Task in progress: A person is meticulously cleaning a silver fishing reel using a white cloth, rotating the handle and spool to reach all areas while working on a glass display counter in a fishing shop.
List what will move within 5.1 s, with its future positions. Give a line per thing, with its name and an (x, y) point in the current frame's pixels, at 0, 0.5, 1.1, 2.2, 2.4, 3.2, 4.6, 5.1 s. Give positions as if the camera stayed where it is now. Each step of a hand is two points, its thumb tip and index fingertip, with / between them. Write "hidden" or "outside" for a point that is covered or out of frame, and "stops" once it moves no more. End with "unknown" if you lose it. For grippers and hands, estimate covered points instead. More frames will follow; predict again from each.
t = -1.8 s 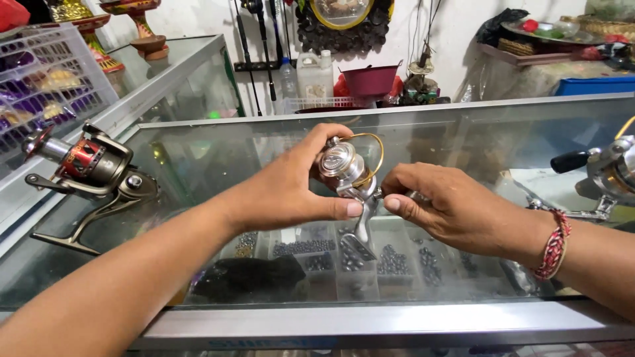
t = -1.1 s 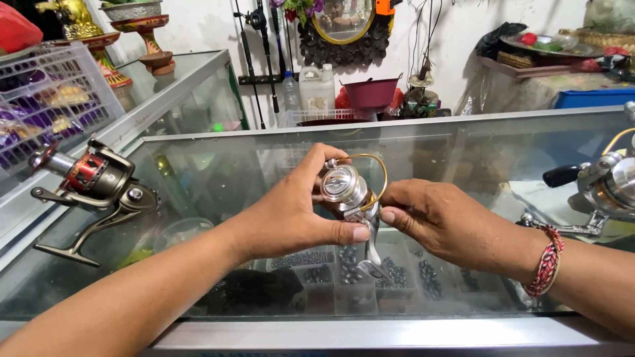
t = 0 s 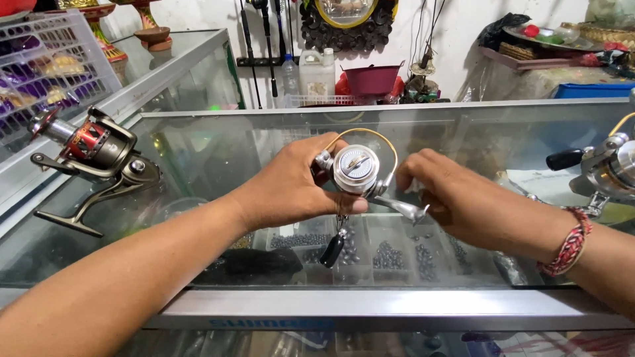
small white cloth: (416, 187) (453, 147) (401, 122) (417, 165) (414, 158) (401, 130) (414, 204) (373, 215)
left hand: (366, 210)/(354, 174) (365, 213)/(368, 166) (366, 212)/(371, 178) (370, 210)/(365, 182) (371, 213)/(369, 181) (375, 219)/(384, 168) (370, 216)/(381, 168) (366, 216)/(380, 172)
right hand: (435, 207)/(405, 196) (438, 147)/(441, 138) (400, 129)/(392, 104) (385, 174)/(389, 160) (400, 168)/(370, 157) (395, 143)/(389, 129) (435, 238)/(419, 193) (397, 225)/(380, 209)

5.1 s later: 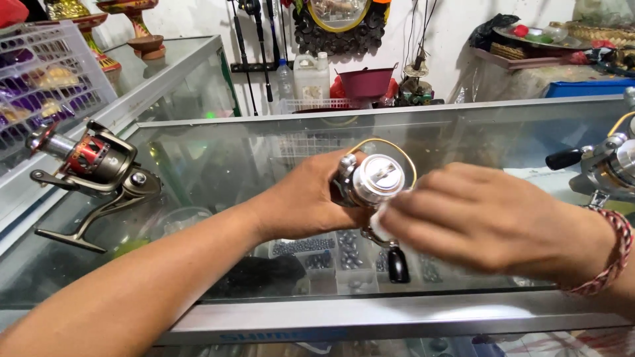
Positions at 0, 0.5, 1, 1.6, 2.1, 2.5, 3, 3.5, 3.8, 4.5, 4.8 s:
silver fishing reel with gold bail: (375, 182) (362, 178) (367, 185) (370, 186) (370, 182) (370, 182) (371, 182) (373, 179) (368, 177) (355, 174) (362, 172)
small white cloth: (382, 221) (437, 171) (417, 139) (399, 140) (437, 164) (438, 159) (435, 162) (446, 144) (446, 152) (375, 166) (374, 182)
left hand: (373, 222)/(385, 178) (366, 213)/(373, 173) (373, 224)/(386, 174) (375, 226)/(385, 181) (380, 220)/(384, 178) (383, 221)/(373, 168) (385, 218)/(370, 173) (388, 221)/(373, 164) (392, 217)/(367, 167) (383, 206)/(371, 179) (375, 208)/(373, 188)
right hand: (407, 231)/(389, 215) (443, 183)/(423, 163) (407, 152)/(399, 132) (383, 148)/(379, 143) (426, 158)/(411, 164) (391, 169)/(403, 170) (399, 162)/(380, 159) (404, 149)/(391, 137) (403, 161)/(394, 162) (396, 199)/(370, 195) (383, 210)/(375, 198)

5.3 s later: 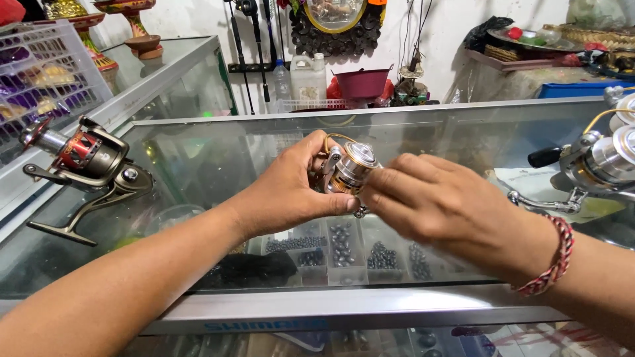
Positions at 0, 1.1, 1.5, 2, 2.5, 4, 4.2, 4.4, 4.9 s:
silver fishing reel with gold bail: (349, 169) (348, 171) (348, 172) (341, 167) (339, 167) (335, 164) stops
small white cloth: hidden (405, 176) (423, 138) (395, 186) (382, 182) (379, 188) (392, 190) (395, 198) (401, 185)
left hand: (358, 203)/(341, 170) (343, 206)/(353, 153) (356, 222)/(354, 148) (346, 203)/(339, 163) (349, 204)/(342, 167) (341, 202)/(339, 160) (341, 201)/(338, 164) stops
right hand: (378, 198)/(370, 191) (385, 188)/(384, 174) (417, 146)/(399, 146) (399, 178)/(370, 175) (376, 193)/(402, 199) (383, 183)/(360, 185) (384, 188)/(357, 183) (382, 181)/(356, 182) (383, 193)/(366, 177)

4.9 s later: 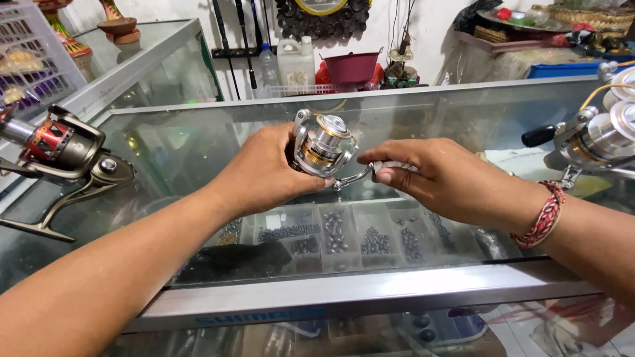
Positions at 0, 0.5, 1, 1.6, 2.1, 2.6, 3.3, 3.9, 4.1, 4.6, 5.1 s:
small white cloth: (394, 167) (377, 165) (382, 171) (388, 178) (393, 183) hidden hidden (394, 150) (391, 159) (384, 170) (381, 174)
left hand: (333, 186)/(329, 148) (332, 185)/(329, 149) (333, 187)/(328, 152) (333, 191)/(334, 154) (337, 193)/(338, 156) (335, 192)/(334, 161) (335, 193)/(340, 147) (357, 197)/(328, 110) (349, 192)/(332, 126) (341, 180)/(301, 136) (344, 184)/(302, 140)
right hand: (376, 175)/(358, 160) (372, 170)/(384, 184) (367, 175)/(394, 190) (370, 190)/(398, 199) (369, 192)/(404, 197) (369, 189)/(406, 196) (396, 130)/(401, 163) (392, 154)/(390, 142) (390, 167)/(383, 163) (373, 186)/(354, 178) (373, 189)/(402, 194)

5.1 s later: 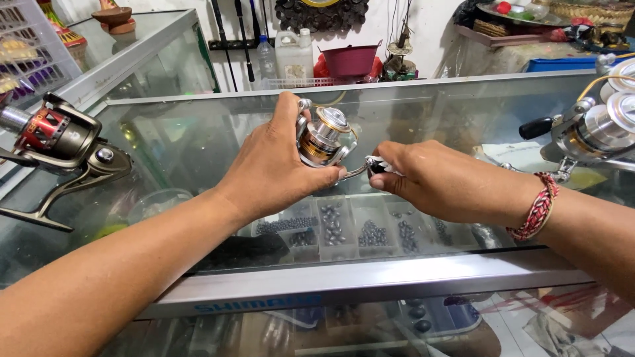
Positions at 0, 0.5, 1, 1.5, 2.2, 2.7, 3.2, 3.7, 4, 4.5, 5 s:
small white cloth: (381, 165) (377, 161) (385, 156) (388, 160) (400, 172) (388, 137) (391, 164) (391, 167) (381, 160) (387, 159) (393, 158)
left hand: (344, 174)/(302, 129) (347, 177)/(307, 132) (350, 180)/(310, 132) (348, 178)/(306, 131) (354, 183)/(315, 135) (352, 182)/(314, 136) (351, 181)/(311, 135) (350, 181)/(310, 133) (352, 183)/(313, 137) (352, 183)/(312, 135) (348, 178)/(306, 132)
right hand: (372, 180)/(402, 184) (372, 177)/(393, 180) (387, 138)/(395, 172) (382, 179)/(368, 162) (381, 138)/(400, 172) (383, 143)/(365, 140) (382, 174)/(381, 169) (381, 177)/(376, 168) (374, 166)/(394, 180) (391, 144)/(373, 152) (385, 176)/(360, 150)

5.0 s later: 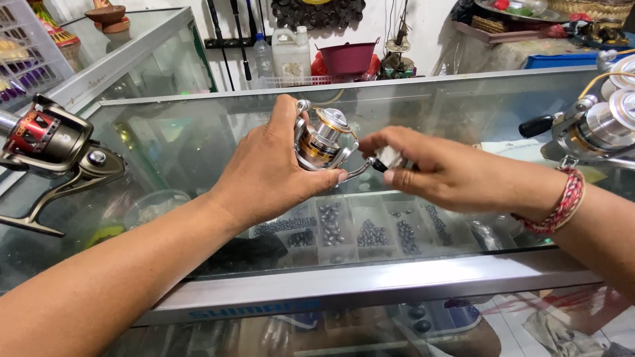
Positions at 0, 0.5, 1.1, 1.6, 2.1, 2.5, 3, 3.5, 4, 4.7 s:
small white cloth: (391, 157) (381, 163) (386, 167) (402, 149) (392, 164) (388, 155) (384, 143) (386, 159) (388, 147) (411, 129)
left hand: (345, 178)/(302, 131) (345, 177)/(302, 132) (348, 180)/(305, 133) (346, 181)/(308, 132) (347, 180)/(306, 132) (344, 177)/(301, 130) (342, 175)/(299, 130) (344, 172)/(296, 130) (347, 178)/(307, 134) (345, 190)/(325, 110)
right hand: (382, 175)/(358, 149) (371, 178)/(391, 173) (368, 186)/(394, 180) (380, 158)/(384, 160) (374, 177)/(357, 178) (371, 172)/(382, 180) (389, 142)/(364, 130) (374, 177)/(377, 155) (371, 156)/(377, 151) (400, 132)/(383, 125)

